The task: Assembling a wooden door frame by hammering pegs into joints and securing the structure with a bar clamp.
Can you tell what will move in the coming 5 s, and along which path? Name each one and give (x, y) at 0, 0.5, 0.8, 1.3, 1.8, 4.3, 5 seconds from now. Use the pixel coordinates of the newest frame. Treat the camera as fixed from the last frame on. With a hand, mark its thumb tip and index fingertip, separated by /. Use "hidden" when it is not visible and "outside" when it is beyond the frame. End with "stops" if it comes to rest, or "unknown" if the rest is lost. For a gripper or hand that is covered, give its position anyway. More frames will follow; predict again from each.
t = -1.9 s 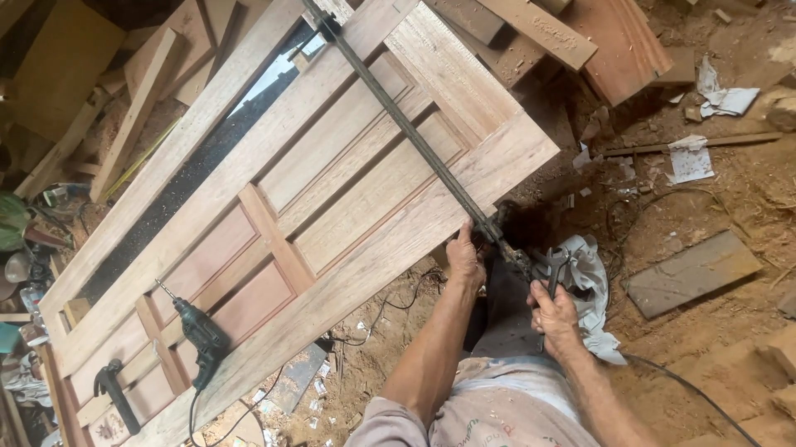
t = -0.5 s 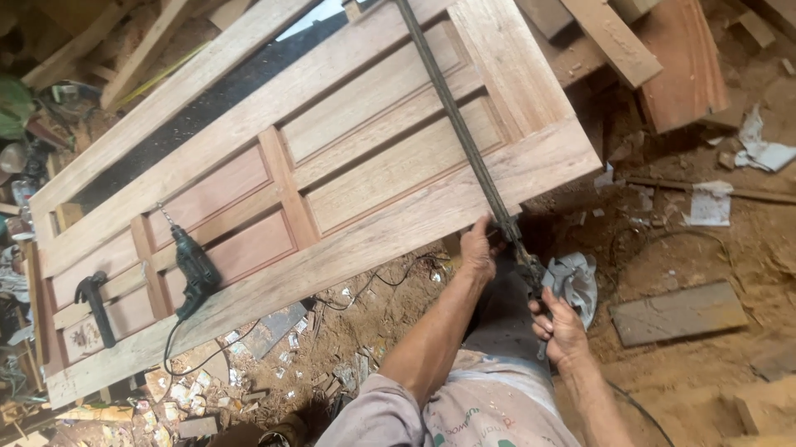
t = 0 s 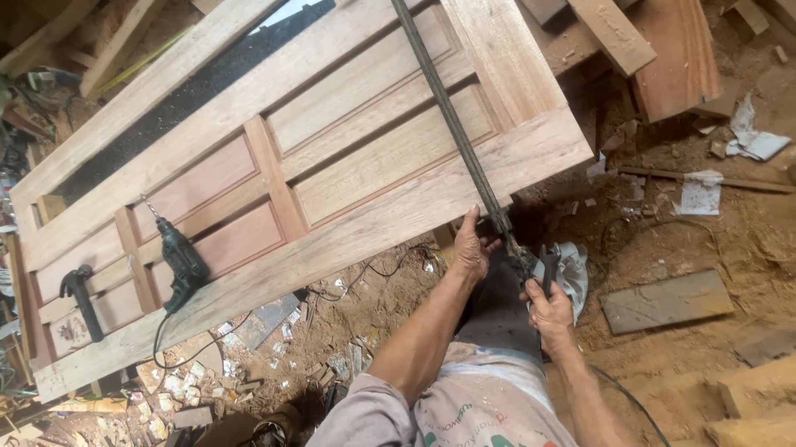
black open-end wrench: (549, 276) (572, 301) (564, 294) (560, 286) (570, 280) hidden hidden
long metal bar clamp: (450, 114) (460, 138) (448, 130) (417, 108) (432, 104) hidden (439, 97)
left hand: (477, 205)/(483, 213) (518, 209)/(482, 220) (511, 212)/(484, 218) (491, 222)/(462, 224) (504, 219)/(474, 219) (496, 197)/(496, 193) (533, 232)/(485, 212)
right hand: (530, 279)/(530, 283) (579, 314)/(578, 308) (572, 304)/(586, 306) (570, 289)/(571, 279) (580, 280)/(572, 260) (385, 202)/(385, 194) (522, 264)/(506, 266)

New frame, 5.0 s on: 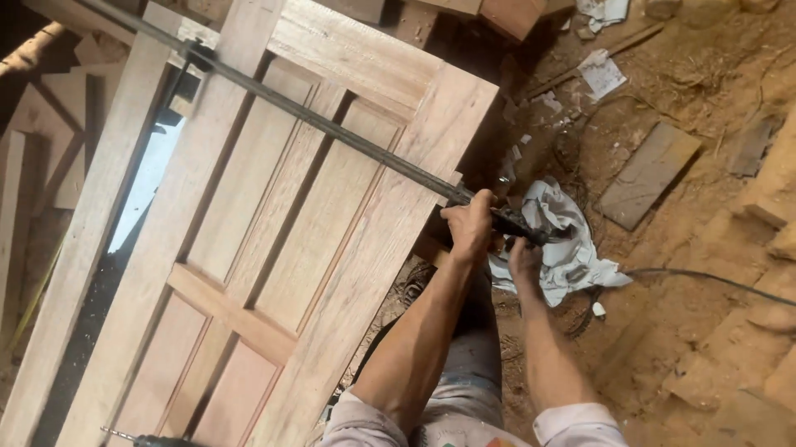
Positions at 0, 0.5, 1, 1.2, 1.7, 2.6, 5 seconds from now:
black open-end wrench: hidden hidden (523, 247) (512, 269) (518, 277) (533, 269) hidden
left hand: (515, 191)/(456, 206) (489, 198)/(448, 211) (495, 203)/(444, 216) (507, 210)/(445, 225) (526, 236)/(500, 207) (507, 218)/(519, 209) unknown
right hand: (522, 230)/(508, 242) (515, 225)/(512, 235) (524, 235)/(505, 253) (506, 271)/(495, 290) (528, 275)/(502, 289) (532, 290)/(505, 307) unknown

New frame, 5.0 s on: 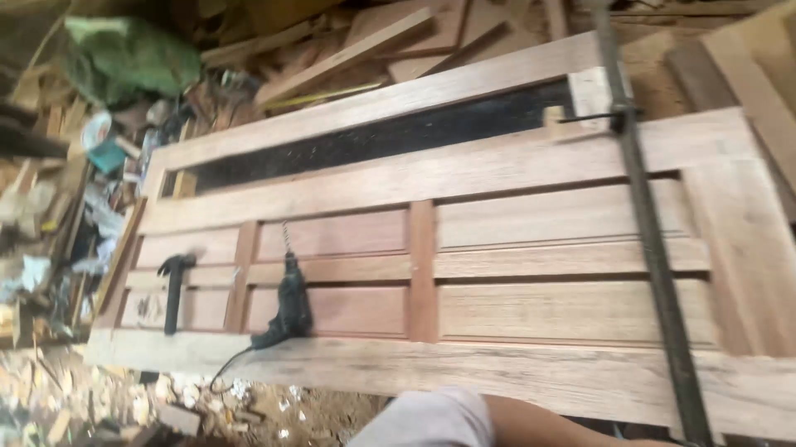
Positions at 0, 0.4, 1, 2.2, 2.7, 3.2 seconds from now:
black open-end wrench: hidden (483, 353) (408, 289) (409, 296) stops
black claw hammer: (174, 291) (174, 291) (174, 291) (174, 291) (174, 291) (178, 273)

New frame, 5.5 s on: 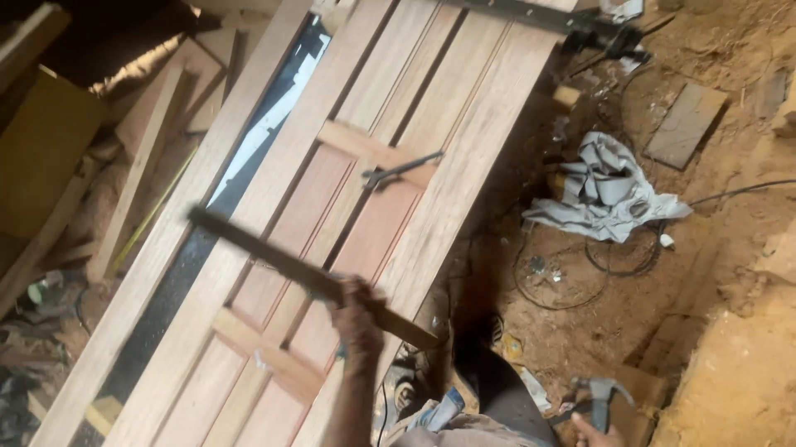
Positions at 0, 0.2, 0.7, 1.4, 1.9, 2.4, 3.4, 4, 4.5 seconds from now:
black claw hammer: (599, 412) (637, 352) (596, 227) (652, 30) outside outside outside hidden hidden
long narrow wooden stick: (313, 278) (432, 242) (512, 160) (532, 13) outside outside outside outside outside
left hand: (354, 273)/(351, 279) (473, 246)/(469, 256) (542, 144)/(539, 142) outside outside outside outside outside outside
right hand: (571, 413)/(580, 432) (607, 355)/(613, 363) (575, 247)/(575, 246) (616, 60)/(619, 61) outside outside outside outside outside

